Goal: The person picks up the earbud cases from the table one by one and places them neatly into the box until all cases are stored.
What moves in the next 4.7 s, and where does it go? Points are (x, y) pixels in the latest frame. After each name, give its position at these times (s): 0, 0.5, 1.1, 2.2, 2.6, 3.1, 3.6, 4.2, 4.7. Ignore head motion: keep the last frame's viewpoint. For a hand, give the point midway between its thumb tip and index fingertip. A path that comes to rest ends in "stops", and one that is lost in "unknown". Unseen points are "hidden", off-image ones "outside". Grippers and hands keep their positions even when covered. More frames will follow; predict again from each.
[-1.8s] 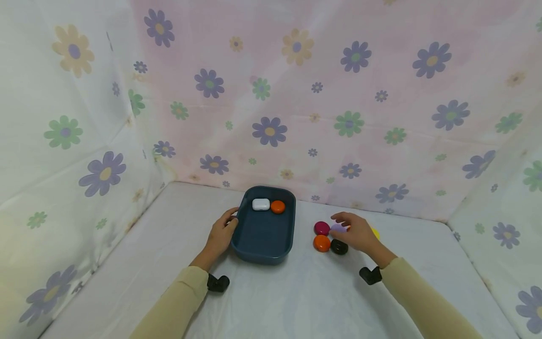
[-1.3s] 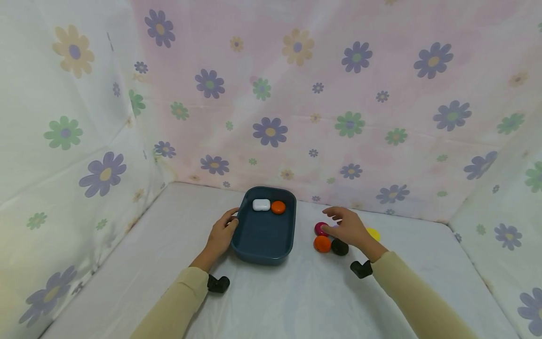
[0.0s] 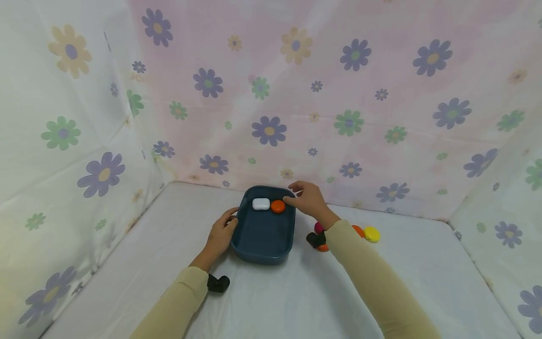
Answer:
right hand: (281, 193) (275, 193) (268, 195) (264, 204) (265, 204) (268, 207) (269, 207) (271, 209) (274, 210)

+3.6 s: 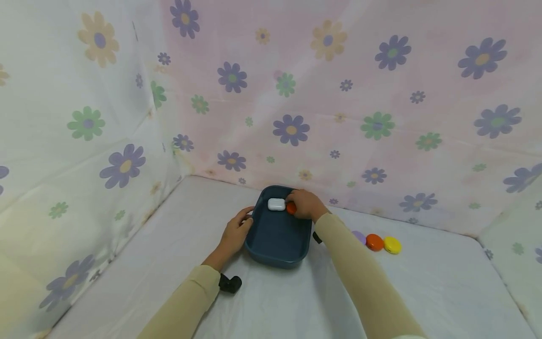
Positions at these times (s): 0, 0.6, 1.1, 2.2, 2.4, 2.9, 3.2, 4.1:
round orange earbud case: (291, 207) (292, 209) (295, 210) (330, 219) (342, 224) (364, 239) (369, 244) (378, 256)
right hand: (285, 209) (287, 210) (290, 212) (322, 222) (334, 227) (354, 242) (360, 247) (368, 259)

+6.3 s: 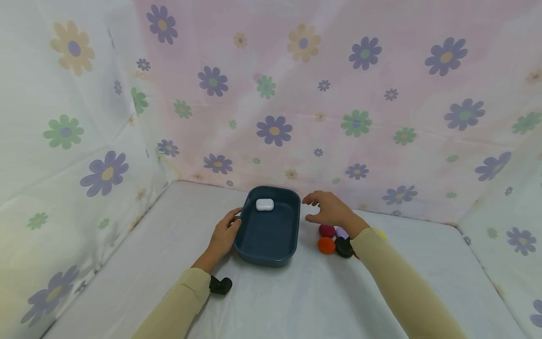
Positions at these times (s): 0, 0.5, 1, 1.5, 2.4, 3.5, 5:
right hand: (298, 211) (283, 205) (268, 202) (259, 199) stops

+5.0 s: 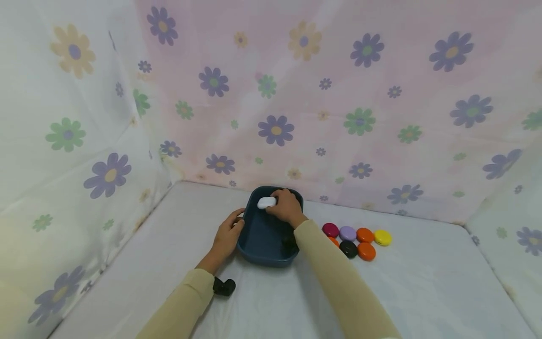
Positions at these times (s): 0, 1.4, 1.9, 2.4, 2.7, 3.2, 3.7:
white earbud case: (267, 202) (306, 200) (339, 208) (365, 223) (377, 233) (388, 247) (389, 250)
right hand: (264, 202) (303, 202) (335, 211) (362, 225) (375, 235) (384, 248) (384, 252)

